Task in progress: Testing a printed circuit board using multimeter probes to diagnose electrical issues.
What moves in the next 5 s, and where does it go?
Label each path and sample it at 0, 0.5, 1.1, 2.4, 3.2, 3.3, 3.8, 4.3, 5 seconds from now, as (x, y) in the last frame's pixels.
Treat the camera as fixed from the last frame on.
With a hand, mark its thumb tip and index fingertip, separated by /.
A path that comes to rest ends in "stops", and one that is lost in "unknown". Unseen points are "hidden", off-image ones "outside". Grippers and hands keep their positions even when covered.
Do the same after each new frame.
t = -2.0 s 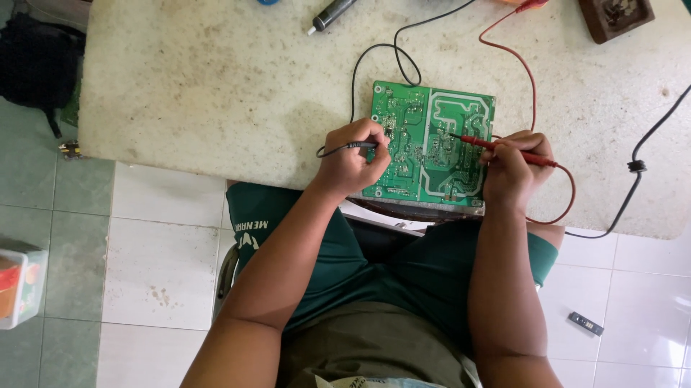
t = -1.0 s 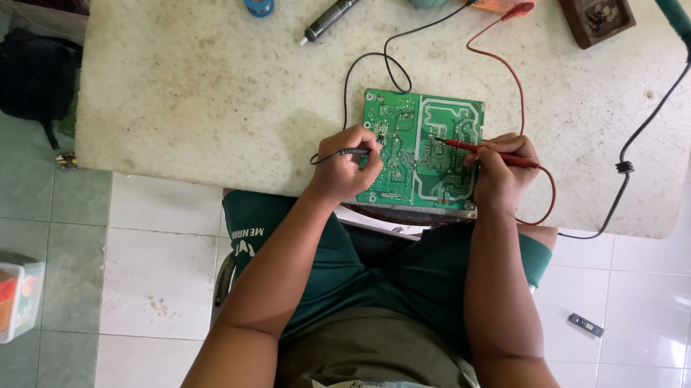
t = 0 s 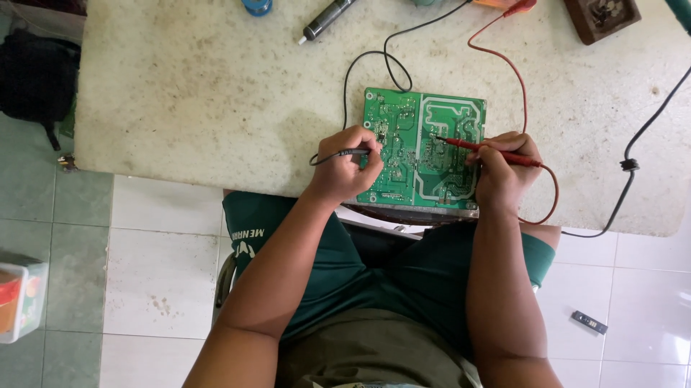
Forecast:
black multimeter probe: (355, 152) (356, 153) (357, 148) (370, 147) (366, 140) stops
left hand: (377, 148)/(372, 146) (377, 150)/(372, 148) (381, 144)/(375, 142) (390, 145)/(384, 142) (388, 139)/(381, 135) stops

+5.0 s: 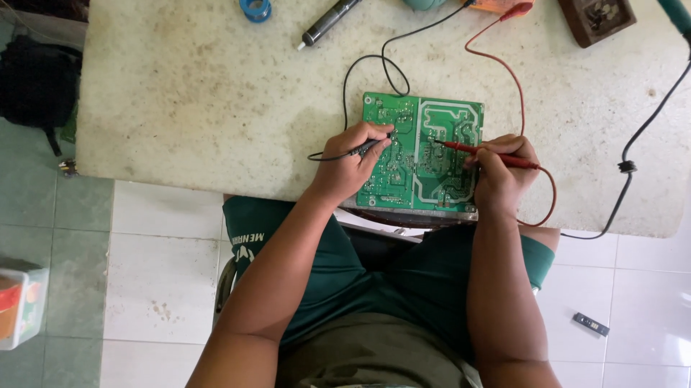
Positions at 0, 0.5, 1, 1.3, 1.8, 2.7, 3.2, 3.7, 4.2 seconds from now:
red multimeter probe: (489, 154) (488, 156) (489, 158) (549, 156) (631, 117) (499, 149) (488, 136) (468, 139) (467, 137)
black multimeter probe: (366, 145) (365, 146) (366, 149) (368, 148) (365, 147) (361, 124) (365, 127) stops
left hand: (388, 145)/(381, 140) (389, 145)/(381, 141) (389, 145)/(381, 141) (389, 146)/(382, 141) (387, 145)/(381, 139) (385, 123)/(379, 119) (389, 126)/(383, 121) (392, 131)/(384, 125) (393, 131)/(384, 126)
right hand: (482, 152)/(492, 154) (483, 153)/(492, 155) (483, 152)/(493, 155) (575, 166)/(578, 159) outside (543, 150)/(516, 133) (506, 140)/(496, 134) (461, 135)/(470, 137) (461, 133)/(469, 135)

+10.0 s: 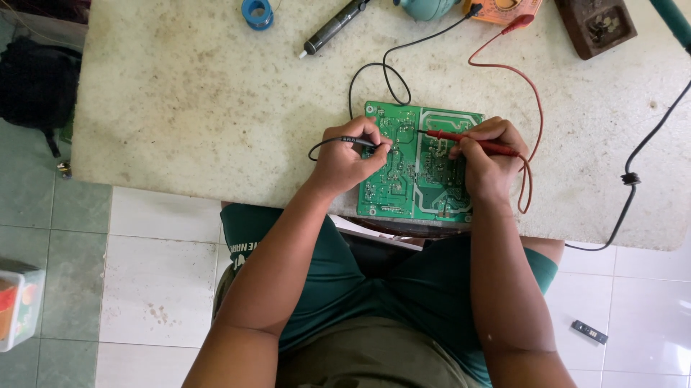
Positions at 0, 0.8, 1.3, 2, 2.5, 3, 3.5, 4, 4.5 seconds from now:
red multimeter probe: (471, 142) (472, 141) (470, 143) (458, 147) stops
right hand: (464, 138)/(473, 139) (464, 137)/(474, 138) (463, 139)/(474, 139) (454, 148)/(461, 145) stops

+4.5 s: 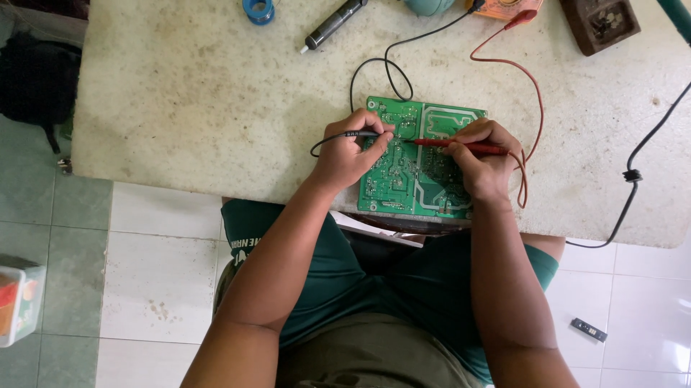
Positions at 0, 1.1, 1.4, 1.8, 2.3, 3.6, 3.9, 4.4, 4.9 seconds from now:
red multimeter probe: (460, 145) (460, 145) (461, 146) (460, 145) (460, 145) (464, 178) (457, 180) stops
black multimeter probe: (365, 134) (365, 134) (365, 135) (362, 168) (363, 161) stops
left hand: (390, 136)/(378, 134) (390, 136)/(378, 136) (388, 137)/(376, 136) (388, 172)/(374, 170) stops
right hand: (454, 146)/(461, 144) (456, 146)/(462, 144) (456, 145)/(463, 143) (456, 146)/(463, 144) (457, 145)/(463, 142) (456, 177)/(465, 178) (452, 178)/(459, 181) stops

